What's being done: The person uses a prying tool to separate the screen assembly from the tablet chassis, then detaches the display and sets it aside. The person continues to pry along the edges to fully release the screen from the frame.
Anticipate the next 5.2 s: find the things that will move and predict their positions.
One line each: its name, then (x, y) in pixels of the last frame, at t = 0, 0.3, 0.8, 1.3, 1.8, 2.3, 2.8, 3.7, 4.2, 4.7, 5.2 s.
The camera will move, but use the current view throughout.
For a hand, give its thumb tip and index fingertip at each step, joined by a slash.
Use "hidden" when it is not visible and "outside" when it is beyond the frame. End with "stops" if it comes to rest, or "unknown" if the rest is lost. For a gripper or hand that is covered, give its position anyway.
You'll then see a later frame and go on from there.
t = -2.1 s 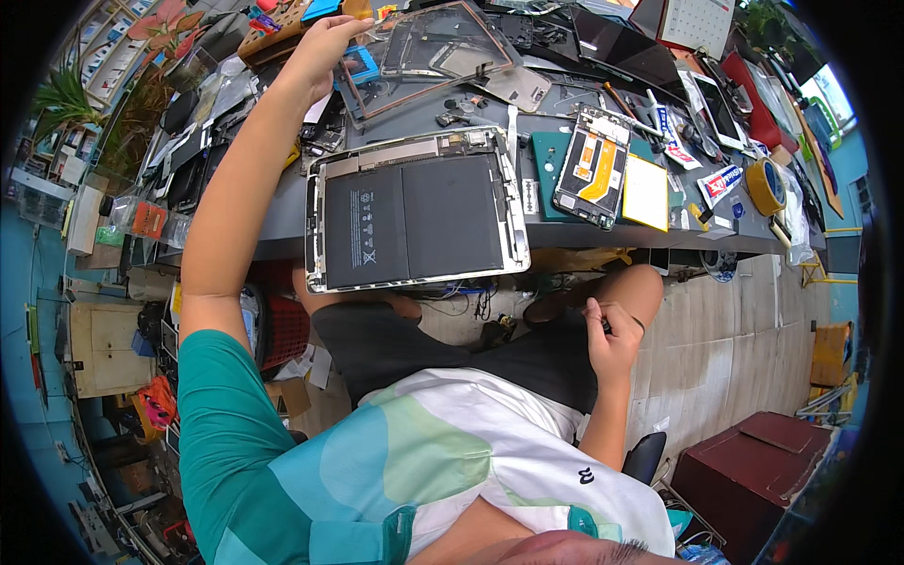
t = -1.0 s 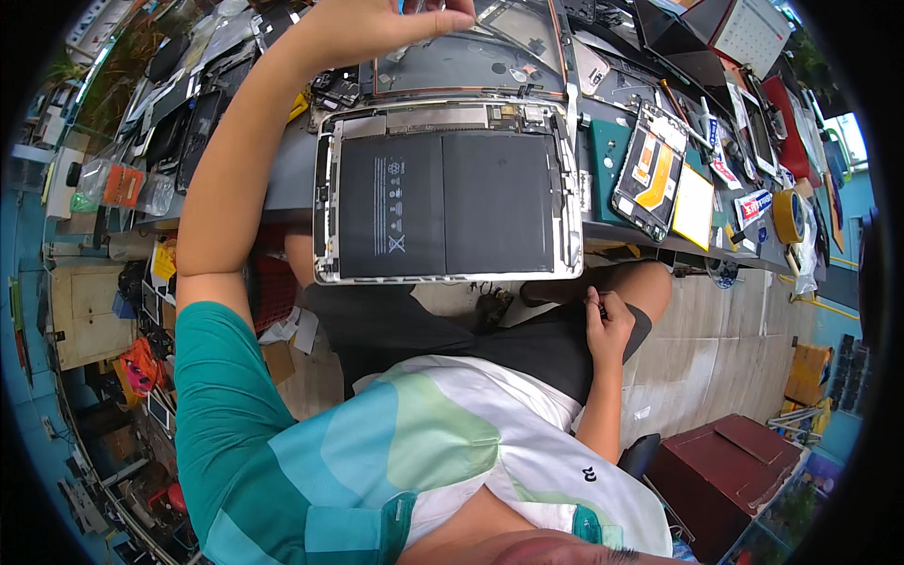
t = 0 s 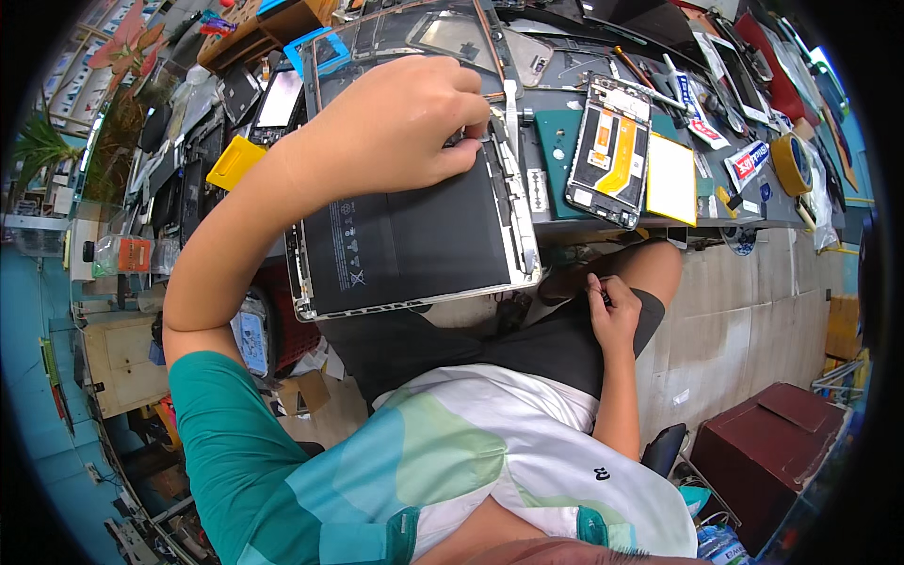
small black-handled prying tool: (606, 297) (605, 300) (605, 298) (606, 298) (610, 298) (609, 294) (613, 296) (516, 220) (368, 130) (373, 127) (335, 152)
left hand: (466, 142)/(463, 130) (454, 142)/(448, 132) (461, 119)/(451, 109) (491, 53)/(479, 48) (395, 31)/(385, 27) (298, 171)/(290, 162) (308, 192)/(305, 180) (311, 195)/(312, 183) (330, 197)/(340, 179) unknown
right hand: (590, 278)/(597, 290) (591, 279)/(597, 290) (591, 279)/(598, 291) (592, 279)/(597, 289) (595, 278)/(599, 290) (592, 275)/(595, 287) (595, 276)/(600, 287) (745, 232)/(761, 159) (367, 148)/(355, 130) (371, 146)/(365, 127) (340, 152)/(344, 127)

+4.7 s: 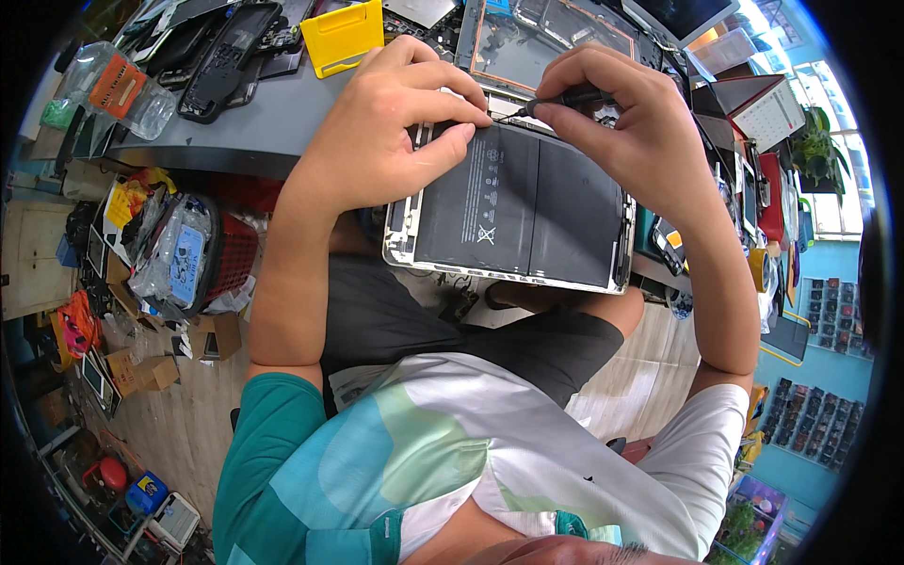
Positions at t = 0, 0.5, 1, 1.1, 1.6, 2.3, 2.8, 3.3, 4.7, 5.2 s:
small black-handled prying tool: (568, 100) (496, 91) (511, 89) (500, 85) (523, 78) (549, 79) (623, 174) (559, 106) (505, 84) hidden
right hand: (553, 114)/(558, 95) (505, 95)/(518, 75) (497, 105)/(484, 73) (508, 99)/(509, 82) (505, 104)/(508, 67) (541, 103)/(535, 58) (629, 190)/(621, 156) (554, 125)/(561, 93) (506, 100)/(501, 76) (512, 102)/(496, 64)

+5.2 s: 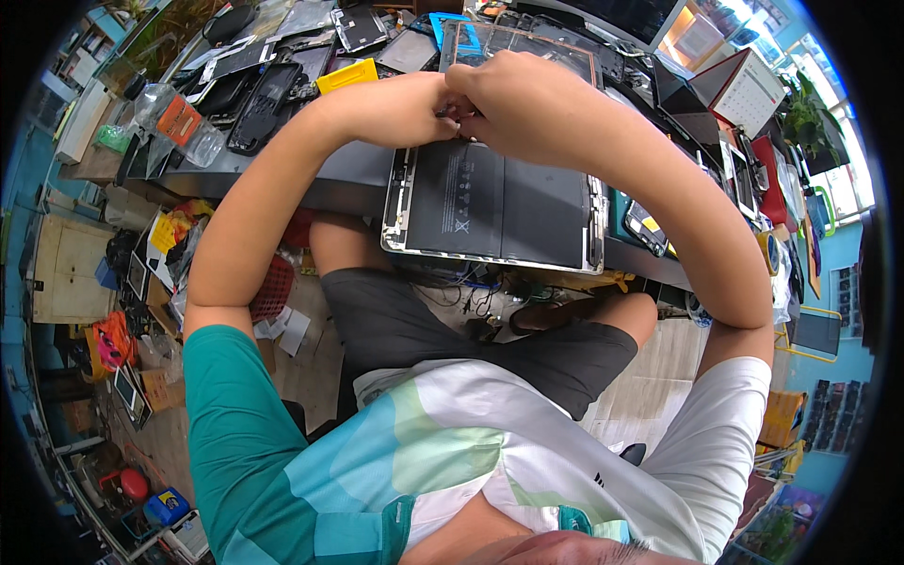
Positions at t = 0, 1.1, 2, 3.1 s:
small black-handled prying tool: hidden (585, 130) (732, 253) hidden
left hand: (451, 136)/(464, 119) (466, 142)/(462, 134) (555, 153)/(553, 142) (642, 122)/(634, 123)
right hand: (478, 125)/(464, 97) (578, 145)/(587, 122) (726, 248)/(730, 237) (723, 234)/(730, 222)

